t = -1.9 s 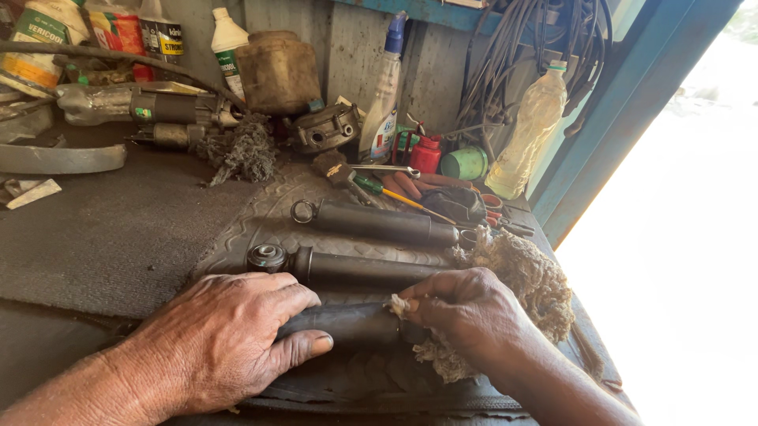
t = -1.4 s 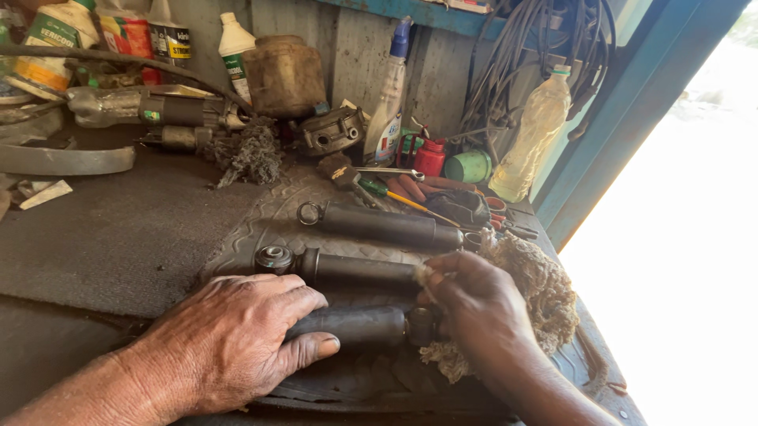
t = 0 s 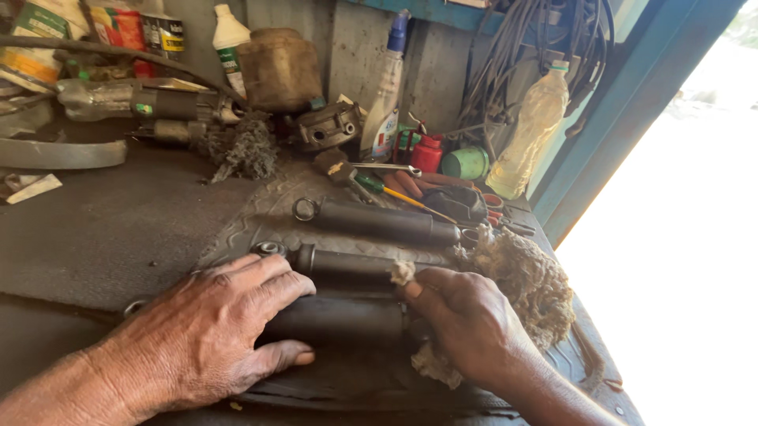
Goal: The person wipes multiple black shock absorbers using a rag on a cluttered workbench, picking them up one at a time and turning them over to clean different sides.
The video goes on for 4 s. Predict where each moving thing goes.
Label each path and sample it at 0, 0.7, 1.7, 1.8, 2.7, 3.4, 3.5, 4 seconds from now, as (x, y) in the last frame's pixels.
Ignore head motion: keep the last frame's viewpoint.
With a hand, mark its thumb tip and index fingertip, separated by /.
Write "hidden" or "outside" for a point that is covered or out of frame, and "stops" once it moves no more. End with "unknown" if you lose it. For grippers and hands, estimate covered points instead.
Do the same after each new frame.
black shock absorber: (310, 321) (320, 327) (323, 335) (326, 332) (349, 336) (349, 329) (347, 331) (303, 328)
beige cotton waste rag: (432, 353) (367, 341) (444, 349) (435, 356) (444, 366) (457, 362) (477, 353) (457, 363)
left hand: (307, 358)/(306, 291) (325, 368)/(314, 314) (324, 377)/(320, 327) (324, 379)/(320, 329) (340, 378)/(320, 333) (351, 368)/(335, 319) (342, 368)/(328, 315) (281, 364)/(285, 310)
right hand: (406, 286)/(415, 301) (378, 330)/(363, 296) (419, 291)/(423, 280) (405, 296)/(409, 289) (415, 297)/(413, 290) (437, 313)/(424, 294) (474, 293)/(458, 280) (442, 298)/(433, 276)

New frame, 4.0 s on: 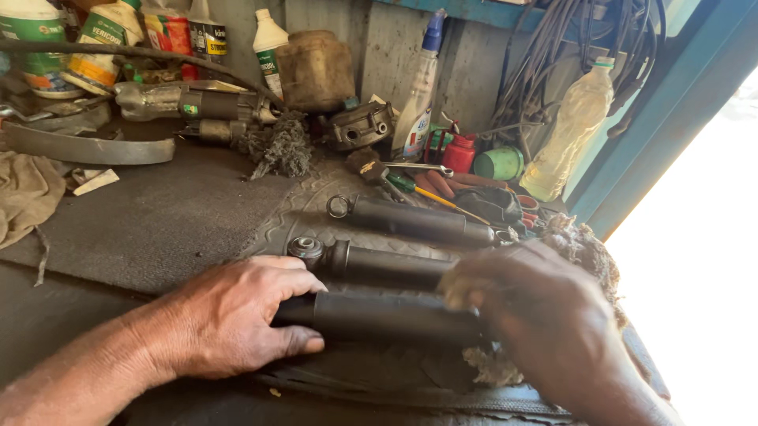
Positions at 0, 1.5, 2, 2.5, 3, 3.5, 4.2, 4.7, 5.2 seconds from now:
black shock absorber: (338, 317) (325, 333) (365, 332) (373, 333) (390, 350) (330, 163) (268, 273) (271, 282) (270, 285)
beige cotton waste rag: (489, 359) (477, 317) (532, 346) (509, 366) (507, 401) (559, 303) (523, 339) stops
left hand: (318, 350)/(321, 300) (343, 373)/(331, 321) (334, 372)/(332, 308) (359, 374)/(357, 303) (398, 396)/(406, 299) (314, 215)/(337, 175) (208, 146)/(211, 165) (211, 169)/(209, 180) (202, 173)/(199, 185)
right hand: (475, 294)/(466, 272) (368, 371)/(354, 306) (534, 283)/(519, 264) (487, 310)/(472, 302) (469, 342)/(459, 325) (556, 255)/(549, 220) (341, 383)/(362, 344) (351, 386)/(359, 325) (356, 386)/(362, 334)

